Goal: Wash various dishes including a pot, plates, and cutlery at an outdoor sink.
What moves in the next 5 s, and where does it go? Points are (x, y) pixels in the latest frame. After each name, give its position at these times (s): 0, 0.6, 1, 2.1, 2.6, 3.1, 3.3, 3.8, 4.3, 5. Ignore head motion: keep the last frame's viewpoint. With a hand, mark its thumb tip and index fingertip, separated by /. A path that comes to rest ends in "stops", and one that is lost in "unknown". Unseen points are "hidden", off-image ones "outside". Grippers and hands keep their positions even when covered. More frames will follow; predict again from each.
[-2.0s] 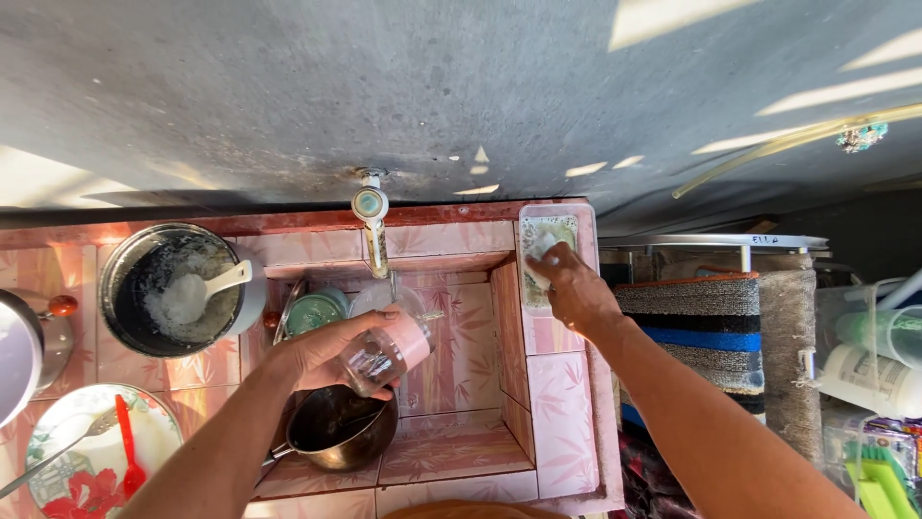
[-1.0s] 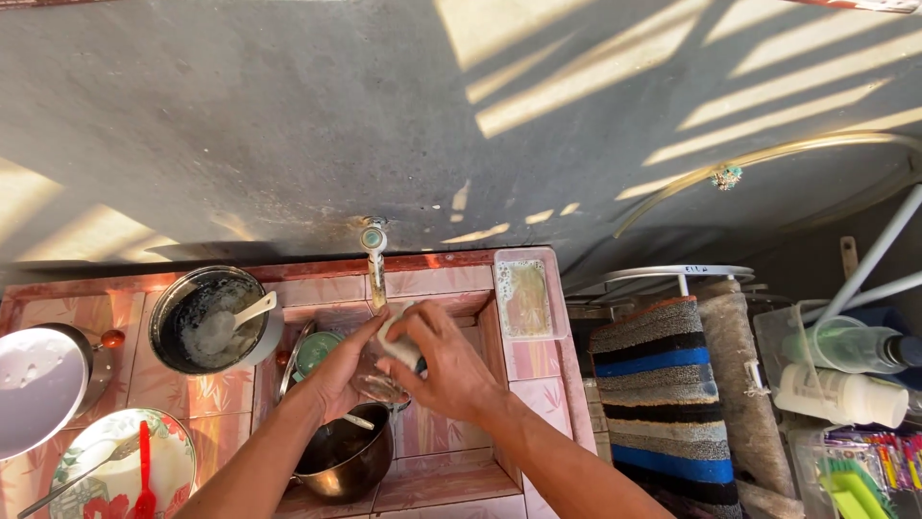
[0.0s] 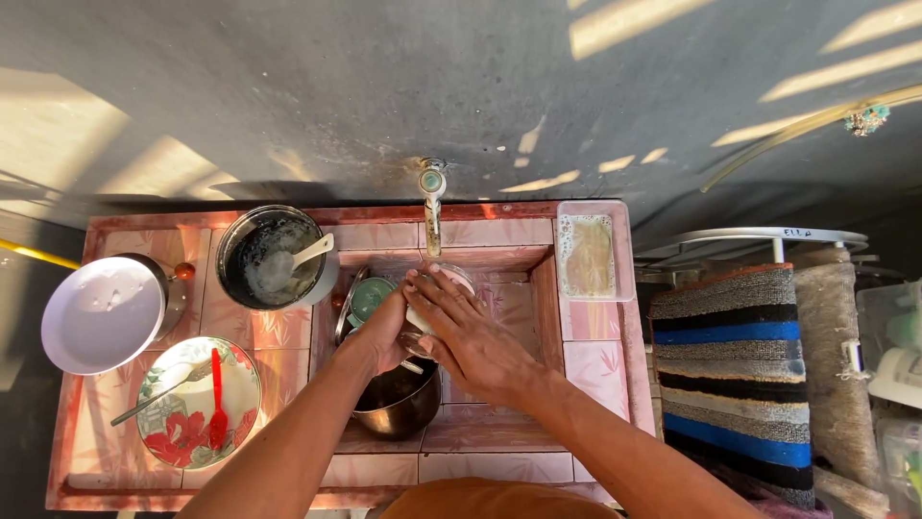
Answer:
clear glass mug with pink band: (436, 310) (416, 313) (412, 329) (421, 322) (434, 313) (424, 313) (430, 318) (449, 310) (431, 285) (423, 292)
soapy white and green sponge: (419, 316) (422, 282) (413, 318) (425, 301) (446, 278) (453, 273) (467, 269) (464, 272) (472, 279) (447, 308)
left hand: (411, 274)/(441, 294) (409, 260)/(439, 287) (414, 271)/(452, 293) (417, 262)/(450, 290) (425, 256)/(450, 287) (412, 250)/(445, 269) (423, 256)/(455, 287) (466, 365)/(438, 255) (417, 245)/(419, 260) (402, 254)/(416, 272)
right hand: (422, 341)/(408, 288) (424, 299)/(420, 255) (416, 332)/(406, 287) (435, 315)/(427, 264) (446, 298)/(443, 251) (443, 293)/(447, 236) (449, 268)/(462, 275) (456, 264)/(465, 296) (453, 294)/(453, 306) (455, 324)/(421, 283)

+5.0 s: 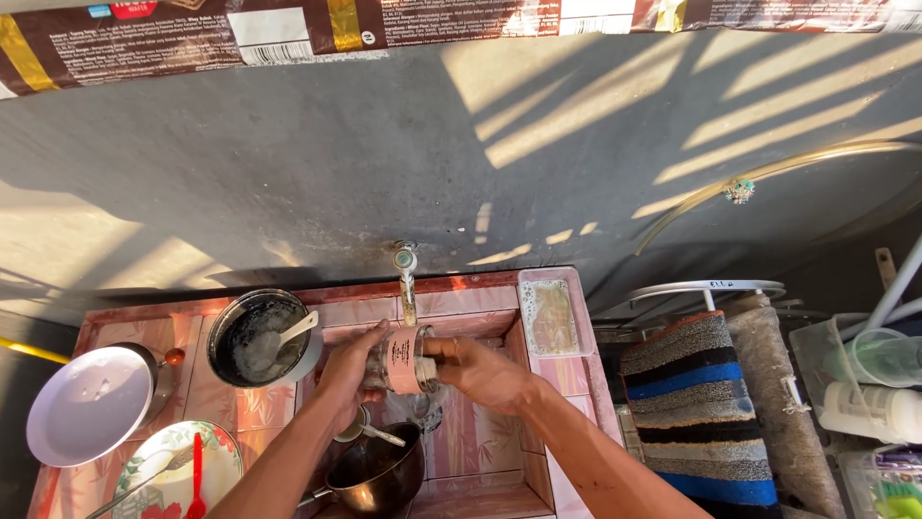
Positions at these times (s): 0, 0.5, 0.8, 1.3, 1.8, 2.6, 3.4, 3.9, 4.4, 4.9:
clear glass mug with pink band: (402, 359) (400, 370) (407, 386) (400, 371) (395, 375) (413, 384) (408, 321) (399, 338) (397, 344) (403, 352)
soapy white and green sponge: (422, 369) (397, 368) (390, 369) (381, 369) (370, 378) (416, 384) (365, 321) (372, 305) (422, 308) (428, 316)
left hand: (381, 325)/(395, 342) (385, 324)/(399, 345) (397, 347)/(408, 375) (385, 327)/(396, 337) (379, 337)/(393, 354) (410, 327)/(435, 362) (377, 286)/(415, 317) (364, 294)/(411, 288) (350, 304)/(399, 316) (418, 309)/(392, 339)
right hand: (430, 384)/(398, 348) (421, 386)/(398, 366) (411, 435)/(395, 406) (399, 386)/(397, 375) (387, 420)/(375, 393) (421, 343)/(426, 370) (396, 367)/(360, 339) (374, 331)/(366, 283) (426, 321)/(421, 282) (424, 321)/(437, 293)

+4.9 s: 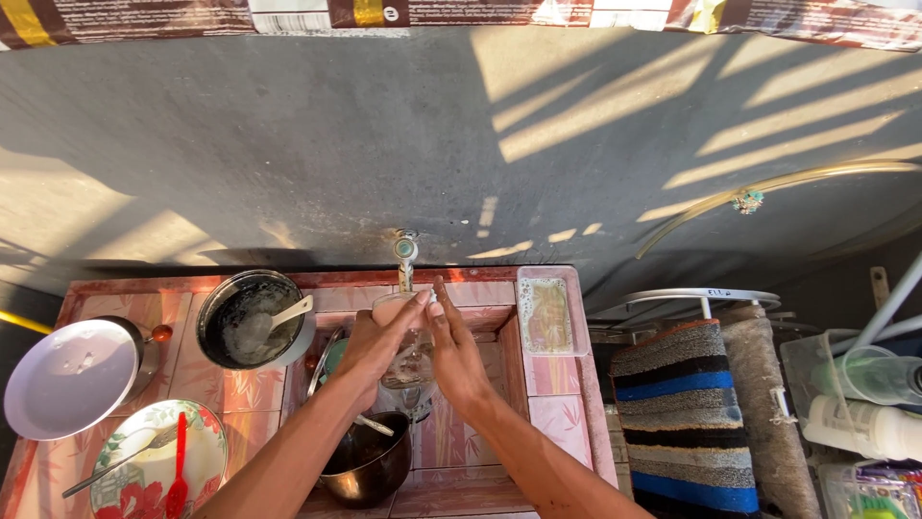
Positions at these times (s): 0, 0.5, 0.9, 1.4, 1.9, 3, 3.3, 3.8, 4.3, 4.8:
clear glass mug with pink band: (405, 340) (406, 340) (396, 329) (399, 342) (414, 347) (407, 367) (417, 365) (435, 367) (463, 392) (463, 392)
soapy white and green sponge: (434, 306) (446, 327) (469, 312) (432, 319) (446, 329) (448, 323) (445, 318) (480, 327) (486, 380) (519, 366)
left hand: (423, 297)/(393, 326) (385, 291)/(418, 312) (395, 294)/(419, 309) (382, 302)/(413, 314) (438, 376)/(422, 323) (420, 352)/(429, 347) (442, 358)/(439, 348) (430, 417)/(438, 336) (419, 386)/(425, 355) (378, 399)/(390, 374)
right hand: (430, 310)/(443, 283) (444, 310)/(446, 300) (462, 302)/(472, 310) (433, 338)/(425, 320) (442, 332)/(438, 332) (434, 329)/(431, 331) (430, 320)/(438, 315) (497, 305)/(459, 319) (481, 373)/(484, 390) (523, 342)/(513, 356)

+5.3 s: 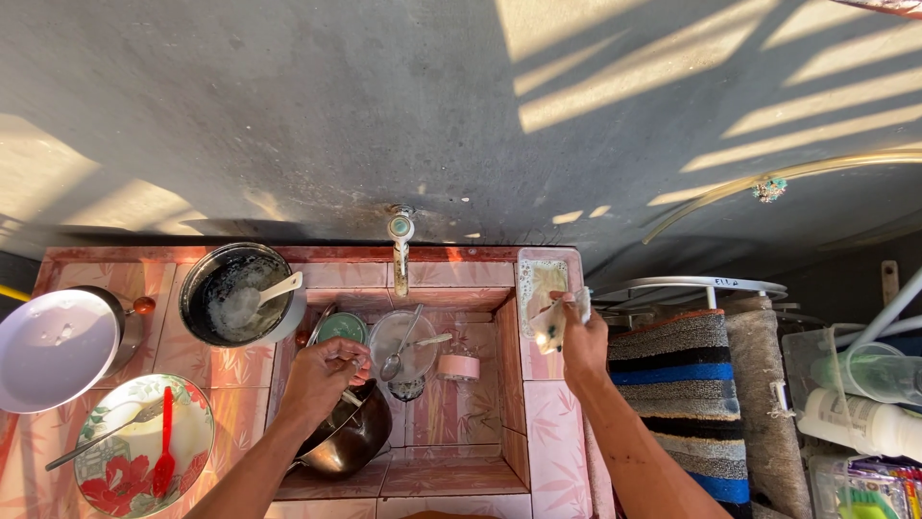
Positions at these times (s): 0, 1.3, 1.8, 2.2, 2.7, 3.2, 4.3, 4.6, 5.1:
soapy white and green sponge: (556, 321) (542, 299) (542, 299) (542, 299) (542, 299) (537, 301) (453, 305) (459, 275) (466, 270)
metal spoon: (426, 342) (422, 340) (362, 370) (357, 392) (413, 346) (410, 341) (423, 357) (418, 348) (431, 337)
metal spoon: (402, 343) (402, 343) (405, 347) (405, 347) (408, 336) (421, 336) (426, 355) (422, 345) (428, 340)
left hand: (357, 362)/(367, 355) (331, 384)/(338, 380) (356, 367)/(365, 350) (347, 372)/(357, 363) (417, 342)/(430, 347) (419, 327)/(424, 336) (449, 334)/(457, 325) (444, 319)/(449, 313) (437, 323)/(449, 332)
right hand: (566, 301)/(552, 299) (454, 332)/(453, 329) (410, 349)/(397, 336) (428, 353)/(423, 346) (434, 357)/(427, 328) (530, 319)/(534, 290) (473, 308)/(468, 297) (466, 281)/(484, 266) (467, 295)/(472, 295)

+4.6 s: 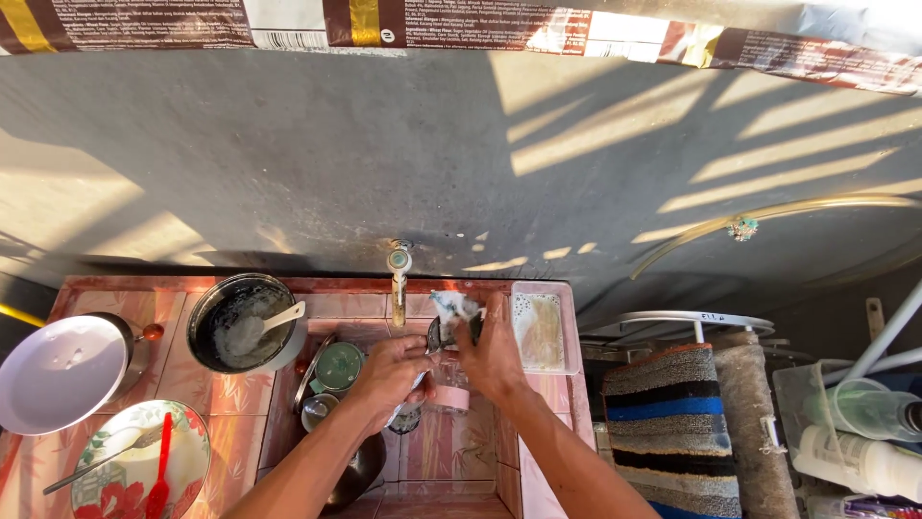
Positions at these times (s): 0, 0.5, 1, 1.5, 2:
soapy white and green sponge: (454, 314) (462, 310) (457, 312) (439, 345) (467, 301)
metal spoon: (413, 386) (425, 375) (438, 359) (438, 377) (413, 330)
metal spoon: (416, 383) (422, 378) (426, 365) (429, 371) hidden
left hand: (438, 357)/(444, 352) (432, 361)/(443, 371) (422, 366)/(429, 369) (435, 375)/(437, 378) (397, 353)/(404, 353)
right hand: (461, 321)/(479, 306) (462, 334)/(468, 334) (456, 334)/(450, 338) (441, 368)/(449, 369) (456, 314)/(454, 315)

